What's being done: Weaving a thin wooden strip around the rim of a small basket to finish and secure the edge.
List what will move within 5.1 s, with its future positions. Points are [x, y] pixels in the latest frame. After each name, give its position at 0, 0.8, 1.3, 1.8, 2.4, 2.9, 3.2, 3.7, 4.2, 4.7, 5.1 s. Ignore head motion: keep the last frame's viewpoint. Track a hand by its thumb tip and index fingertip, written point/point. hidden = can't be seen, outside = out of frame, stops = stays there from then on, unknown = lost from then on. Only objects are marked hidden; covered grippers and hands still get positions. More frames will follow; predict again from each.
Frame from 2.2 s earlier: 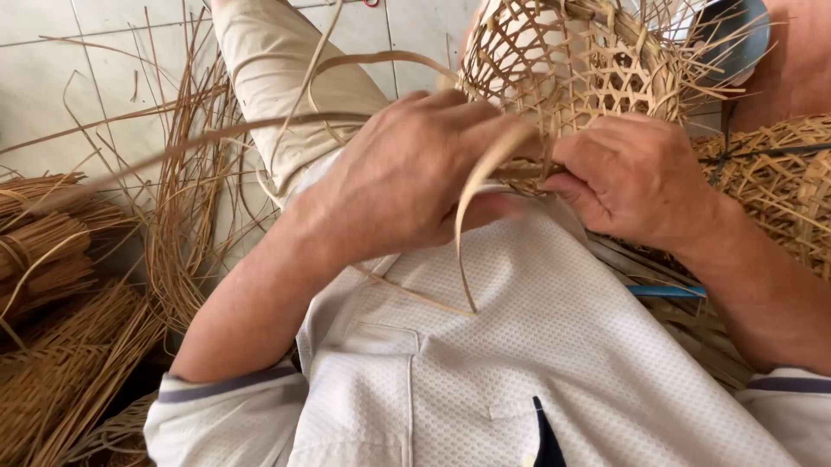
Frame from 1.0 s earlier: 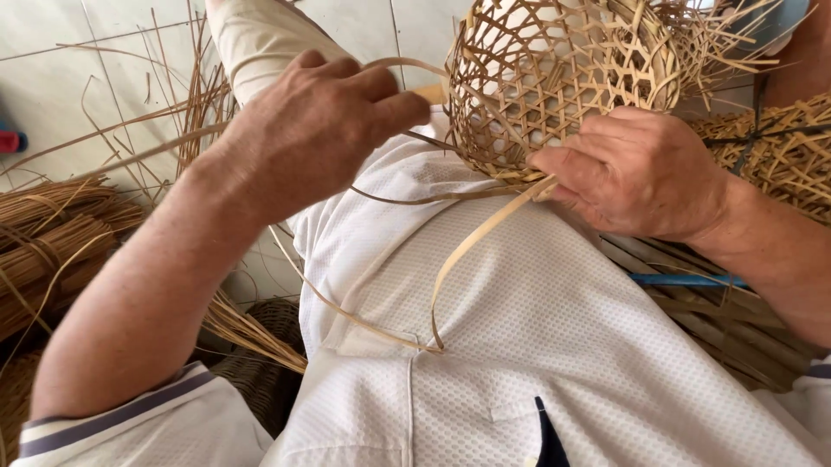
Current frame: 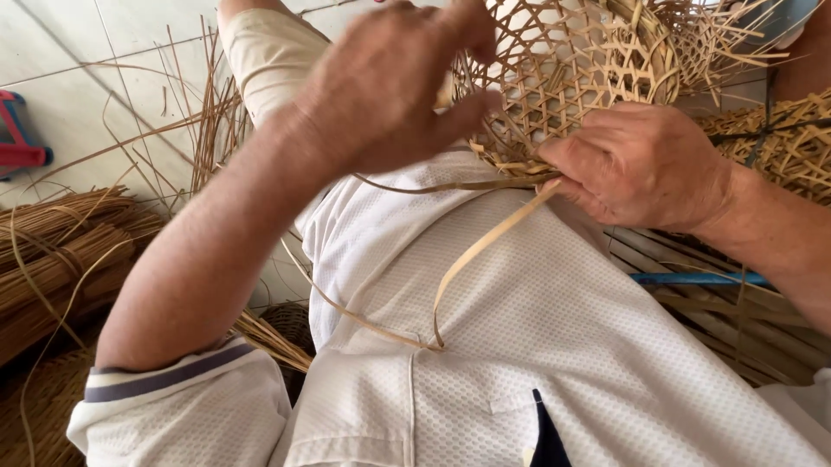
small open-weave basket: [566, 71] [584, 74] [595, 80] [587, 81] [592, 71] [585, 67] [588, 69] [583, 70] [589, 66] [561, 72] [560, 83]
thin pale binding strip: [470, 256] [470, 256] [448, 252] [461, 254] [446, 229] [430, 211] [439, 233] [424, 221] [463, 241] [429, 245] [423, 248]
long dark bamboo rim strip: [506, 123] [519, 138] [520, 107] [518, 101] outside [291, 22] outside [261, 46] [268, 41] [472, 106] [560, 44]
looped tan bamboo strip: [383, 187] [328, 62] [364, 57] [358, 48] [332, 34] [337, 53] [329, 32] [340, 34] [337, 16] [309, 66] [376, 182]
left hand: [491, 89]/[481, 51] [528, 143]/[529, 151] [508, 155]/[554, 161] [503, 125]/[510, 111] [550, 135]/[567, 106] [557, 135]/[551, 112] [528, 116]/[536, 98] [517, 124]/[526, 106] [469, 112]/[436, 77] [498, 31]/[484, 13] [520, 79]/[596, 28]
right hand: [544, 179]/[557, 151] [549, 166]/[558, 142] [550, 180]/[565, 161] [561, 160]/[575, 147] [565, 135]/[577, 105] [554, 141]/[564, 110] [561, 141]/[572, 111] [556, 143]/[564, 116] [572, 146]/[566, 130] [527, 178]/[527, 151] [526, 181]/[525, 162]

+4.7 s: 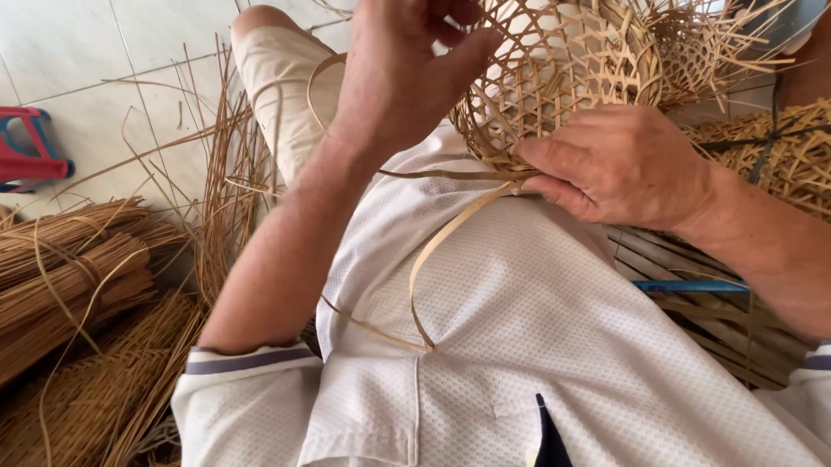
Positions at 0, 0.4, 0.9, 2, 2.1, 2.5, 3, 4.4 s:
small open-weave basket: [558, 75] [558, 86] [550, 86] [531, 100] [528, 104] [526, 118] [522, 107] [524, 112]
thin pale binding strip: [431, 246] [425, 249] [411, 239] [417, 255] [415, 255] [416, 260] [399, 251] [411, 240]
long dark bamboo rim strip: [470, 110] [555, 48] [485, 111] [435, 70] [612, 12] [690, 100] [617, 104] [596, 86]
looped tan bamboo strip: [314, 75] [379, 186] [374, 188] [347, 209] [344, 209] [375, 219] [358, 215] [373, 211]
left hand: [492, 37]/[477, 20] [517, 83]/[589, 32] [459, 86]/[481, 69] outside [535, 12]/[576, 14] [609, 53]/[620, 77] [544, 44]/[534, 65] [540, 33]/[550, 30]
right hand: [527, 180]/[527, 153] [526, 183]/[525, 164] [526, 179]/[525, 167] [516, 201]/[519, 185] [516, 204]/[517, 188] [512, 201]/[525, 185] [508, 198]/[525, 186] [506, 197]/[525, 183]

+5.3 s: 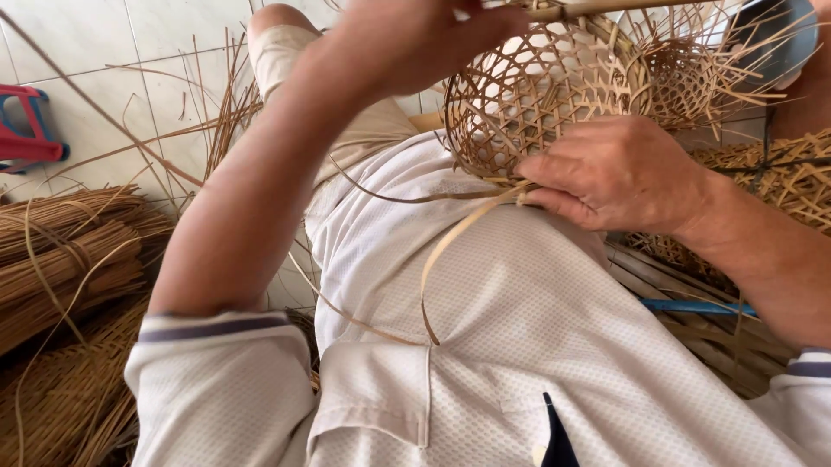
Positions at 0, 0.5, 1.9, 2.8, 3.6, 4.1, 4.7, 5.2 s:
small open-weave basket: [548, 88] [566, 88] [582, 75] [572, 126] [591, 74] [590, 88] [598, 97] [578, 97]
thin pale binding strip: [439, 250] [496, 257] [484, 180] [497, 96] [490, 229] [469, 215] [447, 152] [427, 151]
long dark bamboo rim strip: [571, 10] [574, 8] [514, 1] [641, 22] [594, 15] [593, 17] [600, 21] [587, 17]
looped tan bamboo strip: [364, 191] [327, 47] outside [366, 15] [344, 42] [349, 53] [368, 10] [358, 20]
left hand: [521, 20]/[486, 29] [496, 128]/[499, 95] [589, 79]/[555, 63] [638, 62]/[604, 67] [624, 143]/[616, 117] [602, 156]/[586, 148] [603, 115]/[578, 107] [569, 106]/[548, 104]
right hand: [526, 187]/[538, 175] [584, 156]/[580, 136] [556, 145]/[552, 100] [601, 130]/[600, 104] [576, 135]/[580, 83] [606, 116]/[582, 105] [582, 141]/[605, 114] [563, 154]/[588, 137]

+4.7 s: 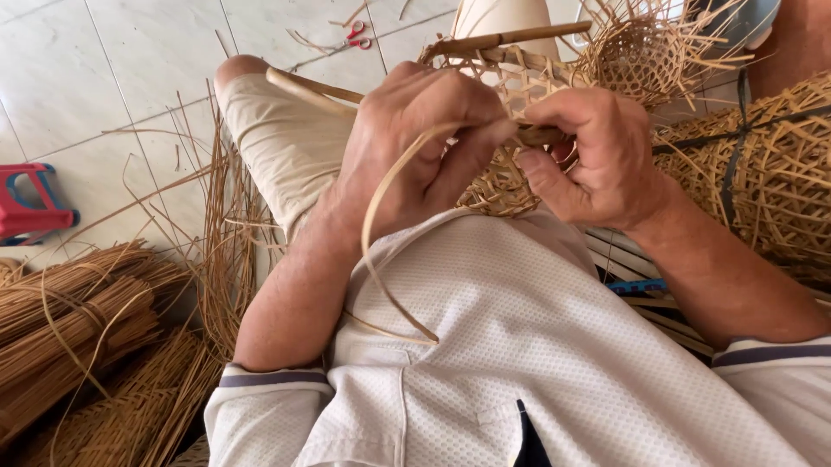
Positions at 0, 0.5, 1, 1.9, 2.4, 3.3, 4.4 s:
small open-weave basket: [517, 110] [498, 113] [518, 103] [520, 123] [523, 118] [517, 125] [493, 141]
thin pale binding strip: [383, 188] [364, 191] [421, 225] [401, 231] [377, 245] [381, 249] [371, 251]
long dark bamboo rim strip: [500, 39] [487, 37] [484, 37] [505, 38] [472, 33] [459, 47] [461, 52]
looped tan bamboo strip: [273, 75] [266, 86] [260, 75] [275, 110] [270, 128] [271, 157] [297, 242]
left hand: [515, 133]/[488, 130] [482, 129]/[459, 132] [531, 186]/[510, 133] [469, 194]/[493, 158] [453, 224]/[452, 202] [435, 213]/[462, 180] [458, 166]/[450, 172]
right hand: [521, 149]/[536, 119] [506, 164]/[524, 145] [539, 166]/[565, 146] [542, 195]/[561, 186] [526, 223]/[548, 213] [522, 221]/[544, 206] [515, 226]/[515, 201]

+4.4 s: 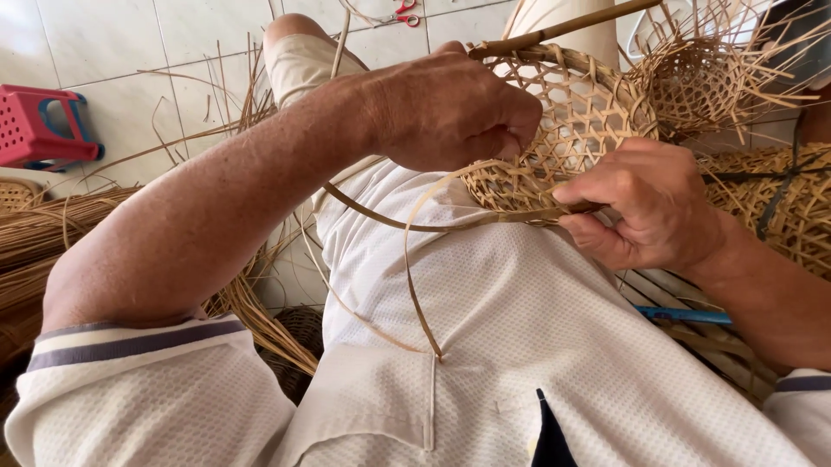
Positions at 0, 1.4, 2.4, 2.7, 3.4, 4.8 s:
small open-weave basket: [558, 130] [571, 124] [562, 115] [563, 117] [561, 108] [558, 105]
thin pale binding strip: [410, 221] [404, 248] [393, 228] [396, 238] [418, 253] [416, 254]
looped tan bamboo strip: [340, 197] [345, 201] [357, 215] [350, 210] [357, 217] [364, 213]
left hand: [518, 148]/[508, 154] [527, 136]/[515, 138] [527, 157]/[527, 172] [522, 138]/[517, 147] [520, 157]/[543, 172] [527, 148]/[559, 156]
right hand: [560, 219]/[567, 194] [559, 222]/[570, 205] [544, 210]/[544, 199] [544, 213]/[536, 198] [556, 213]/[577, 167] [552, 199]/[581, 178]

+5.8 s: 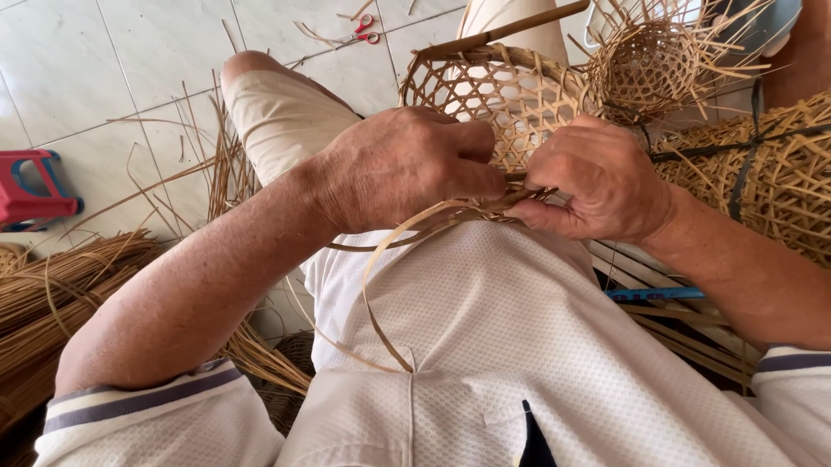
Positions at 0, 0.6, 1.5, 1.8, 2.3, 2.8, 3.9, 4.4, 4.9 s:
small open-weave basket: [501, 117] [504, 115] [496, 117] [504, 120] [502, 121] [507, 123] [498, 121] [499, 123] [483, 126]
thin pale binding strip: [377, 257] [374, 243] [402, 250] [396, 245] [390, 230] [393, 238] [377, 240] [202, 358] [184, 402]
long dark bamboo rim strip: [493, 35] [481, 34] [473, 32] [473, 33] [474, 42] [480, 42] [427, 48] [412, 49] [385, 52]
looped tan bamboo strip: [335, 246] [317, 238] [312, 227] [320, 233] [335, 233] [314, 224] [359, 239] [300, 233] [288, 240]
left hand: [480, 198]/[483, 192] [490, 186]/[482, 182] [455, 150]/[448, 155] [460, 168]/[479, 160] [461, 181]/[457, 171] [471, 173]/[473, 177] [457, 189]/[451, 181] [448, 182]/[444, 161] [428, 199]/[442, 184]
right hand: [512, 203]/[533, 189] [510, 210]/[533, 189] [529, 200]/[558, 183] [531, 200]/[561, 183] [525, 197]/[555, 182] [533, 199]/[561, 192] [516, 204]/[547, 192] [507, 208]/[541, 195] [490, 206]/[525, 197]

